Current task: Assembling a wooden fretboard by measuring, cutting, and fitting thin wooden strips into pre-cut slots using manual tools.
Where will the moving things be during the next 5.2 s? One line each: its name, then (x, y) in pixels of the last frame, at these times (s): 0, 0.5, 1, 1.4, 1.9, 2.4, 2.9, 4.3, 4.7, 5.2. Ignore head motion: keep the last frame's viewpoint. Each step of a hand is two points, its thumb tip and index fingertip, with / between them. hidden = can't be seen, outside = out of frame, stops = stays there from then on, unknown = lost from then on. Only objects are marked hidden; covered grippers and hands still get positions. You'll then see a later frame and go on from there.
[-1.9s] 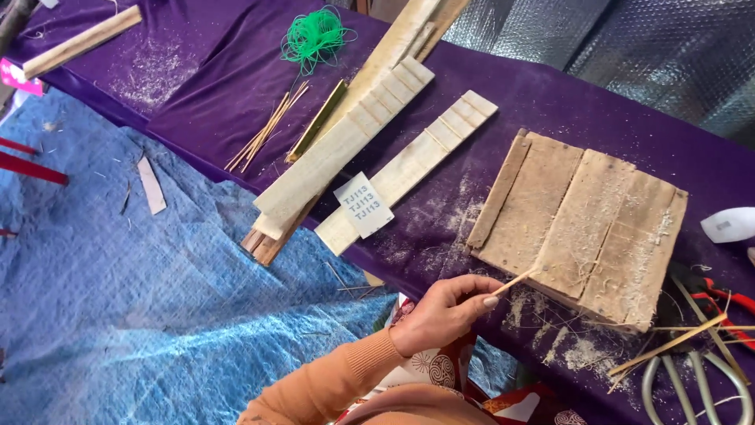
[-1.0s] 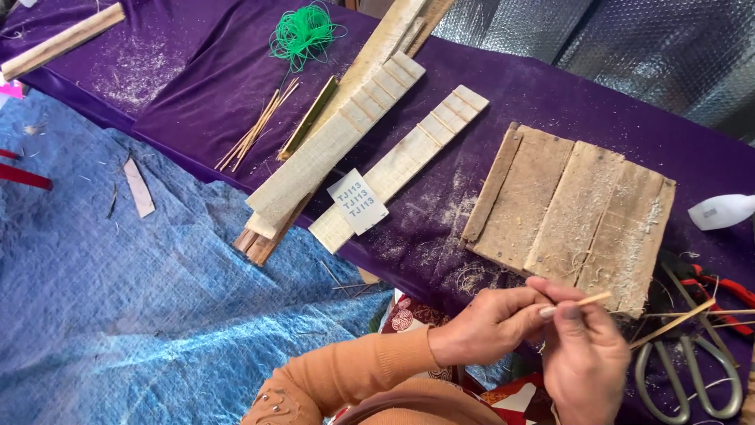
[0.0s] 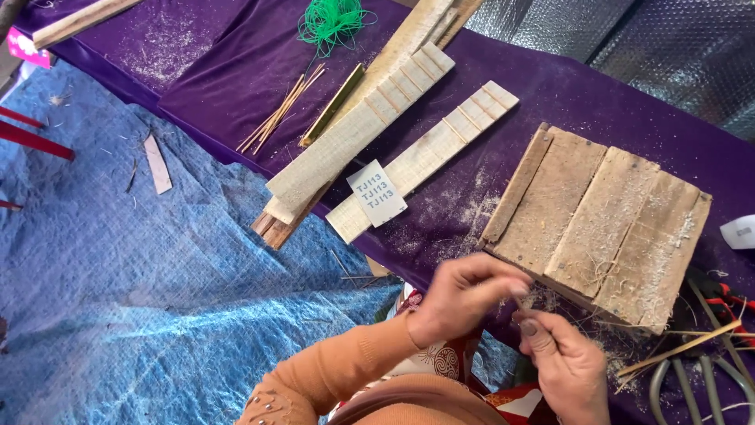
thin wooden fret strip: (519, 306) (513, 318) (501, 321) (497, 321) (493, 321) (491, 323) (487, 325) (495, 334) (493, 332) (502, 338)
pale fretboard with four frets: (423, 162) (428, 154) (427, 156) (428, 156) (443, 162) (438, 171) (437, 171) (549, 238) (537, 239) (530, 237)
white card marked TJ113: (377, 192) (377, 192) (380, 187) (377, 185) (401, 195) (376, 172) stops
left hand: (518, 281)/(522, 282) (377, 223)/(359, 204) (389, 221)/(367, 181) (390, 214)/(361, 171) (417, 231)/(400, 196) (371, 202)/(362, 194) (415, 233)/(384, 203) (443, 281)/(448, 230) (475, 292)/(485, 235) (484, 271)/(512, 239)
right hand: (526, 326)/(517, 316) (516, 342)/(504, 334) (505, 345)/(494, 339) (502, 344)/(490, 337) (498, 343)/(486, 337) (496, 345)/(486, 338) (493, 347)/(482, 341) (500, 356)/(488, 353) (498, 354)/(486, 353) (506, 360)/(492, 358)

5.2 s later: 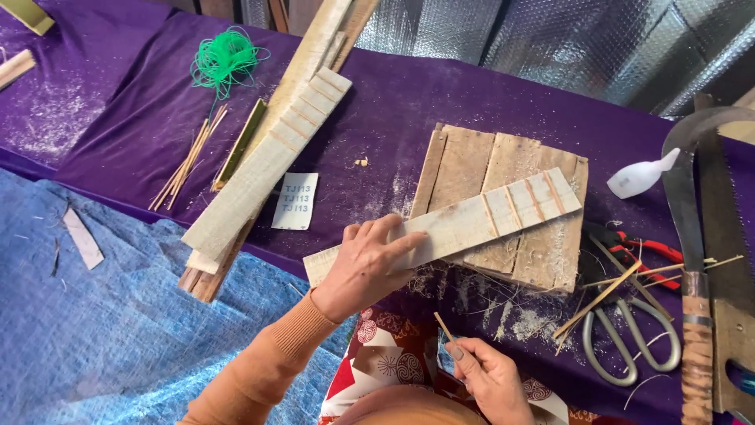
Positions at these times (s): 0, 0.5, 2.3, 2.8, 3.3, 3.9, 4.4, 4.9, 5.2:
thin wooden fret strip: (447, 331) (444, 330) (439, 321) (434, 321) (428, 321) (435, 316) (489, 308) (598, 267) (592, 268)
pale fretboard with six frets: hidden hidden (325, 146) (347, 179) (337, 158) (292, 162) stops
left hand: (409, 272)/(425, 237) (409, 270)/(425, 239) (291, 192)/(252, 166) (281, 199)/(250, 191) (293, 198)/(259, 169) (287, 197)/(261, 163) (288, 195)/(262, 158) (461, 252)/(465, 224) (478, 254)/(483, 224)
right hand: (454, 351)/(443, 352) (451, 349)/(442, 353) (453, 341)/(449, 334) unknown

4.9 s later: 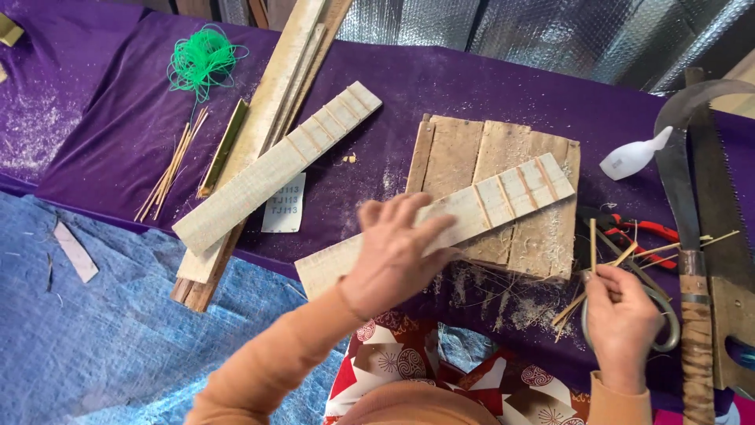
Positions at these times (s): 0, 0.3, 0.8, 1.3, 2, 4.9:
thin wooden fret strip: (593, 253) (587, 254) (582, 283) (582, 283) (582, 283) hidden
pale fretboard with four frets: (439, 223) (434, 225) (424, 224) (424, 225) (426, 225) (437, 219)
gray-handled metal scissors: (619, 283) (619, 283) (619, 283) (609, 293) (619, 302) hidden
left hand: (454, 248)/(457, 218) (472, 248)/(475, 217) (458, 237)/(467, 210) (460, 241)/(465, 212) (459, 241)/(464, 213) (335, 263)/(333, 249)
right hand: (591, 275)/(599, 268) (582, 276)/(588, 267) (634, 309)/(643, 301) (607, 325)/(620, 291) (606, 325)/(633, 294) (618, 285)/(634, 265)

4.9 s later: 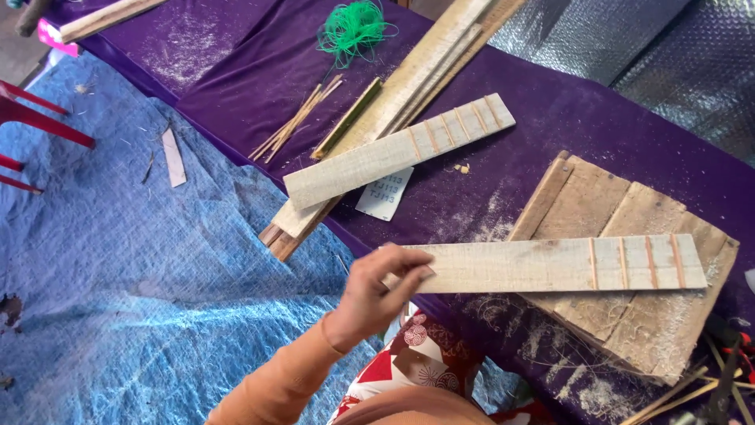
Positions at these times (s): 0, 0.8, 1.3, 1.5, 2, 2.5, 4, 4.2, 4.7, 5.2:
thin wooden fret strip: hidden (682, 385) outside outside (628, 359) (595, 286) (657, 229) (657, 231) (624, 258) (589, 286)
gray-handled metal scissors: hidden (729, 414) outside stops
left hand: (433, 274)/(437, 260) (650, 416)/(617, 392) (628, 413)/(611, 407) (579, 419)/(611, 415) (549, 299)/(569, 300) (548, 286)/(567, 284) (614, 241)/(610, 237) (617, 250)/(613, 238) (547, 259)/(554, 250) (527, 285)/(554, 286)
right hand: (702, 400)/(731, 387) outside outside outside (645, 331)/(655, 323) (630, 297)/(634, 287) (635, 301)/(624, 279) (636, 303)/(619, 281) (699, 325)/(701, 314) (638, 307)/(637, 288)

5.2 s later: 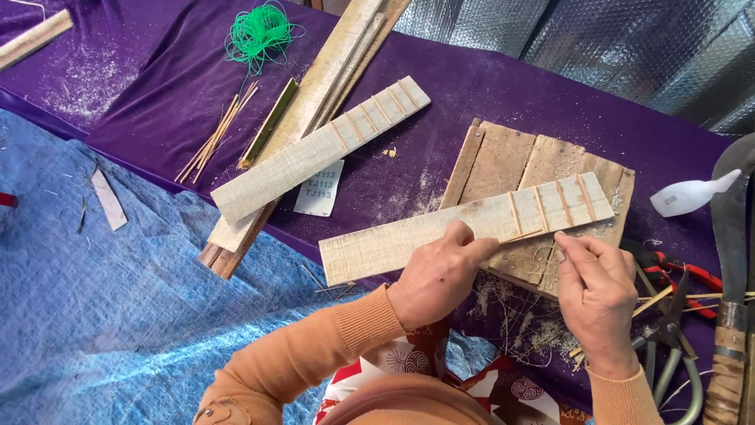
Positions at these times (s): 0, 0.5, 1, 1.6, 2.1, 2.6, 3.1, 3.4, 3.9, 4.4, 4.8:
thin wooden fret strip: (510, 241) (512, 241) (520, 240) (527, 237) (503, 234) (500, 236) (501, 233) (517, 240) (507, 189) (504, 184) (488, 184)
left hand: (465, 253)/(489, 248) (471, 255)/(495, 246) (480, 260)/(510, 242) (487, 248)/(528, 229) (463, 246)/(492, 228) (460, 249)/(488, 231) (460, 251)/(489, 231) (488, 251)/(502, 238) (479, 211)/(496, 193) (478, 194)/(491, 184) (461, 189)/(479, 185)
right hand: (566, 253)/(562, 236) (566, 254)/(555, 234) (564, 252)/(545, 234) (561, 251)/(546, 234) (563, 251)/(548, 233) (564, 252)/(546, 235) (572, 254)/(568, 234) (558, 255)/(565, 234) (564, 236)/(568, 217) (559, 221)/(562, 196) (574, 239)/(582, 197)

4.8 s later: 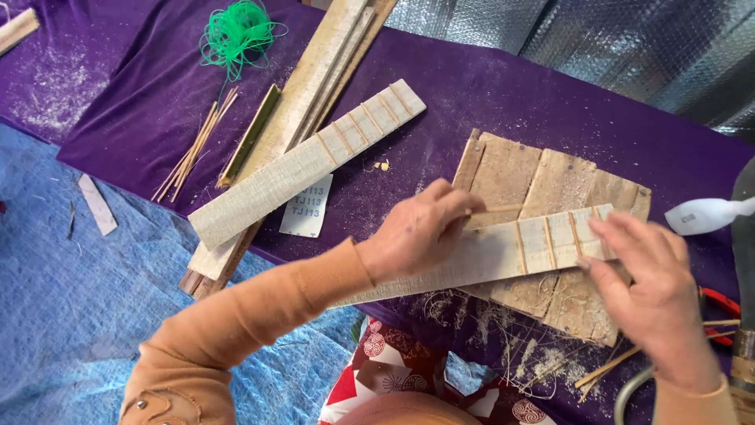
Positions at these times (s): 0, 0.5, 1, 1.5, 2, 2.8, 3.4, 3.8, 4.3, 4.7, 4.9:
thin wooden fret strip: (490, 210) (464, 203) (448, 196) (492, 232) (544, 275) (528, 277) (525, 277) (521, 274) (524, 273) (540, 275) (543, 275)
pale fretboard with four frets: (466, 257) (468, 251) (472, 234) (485, 243) stops
left hand: (459, 215)/(479, 211) (429, 215)/(450, 206) (426, 209)/(426, 199) (438, 207)/(456, 198) (496, 273)/(516, 275) (481, 282)/(506, 278) (495, 280)/(502, 281) (493, 273)/(490, 276) (519, 288)/(499, 277) (535, 277)/(525, 276) (536, 277)/(527, 277)
right hand: (584, 268)/(593, 223) (571, 271)/(568, 199) (518, 304)/(520, 279) (627, 353)/(640, 323) (594, 290)/(601, 278) (576, 276)/(582, 269) stops

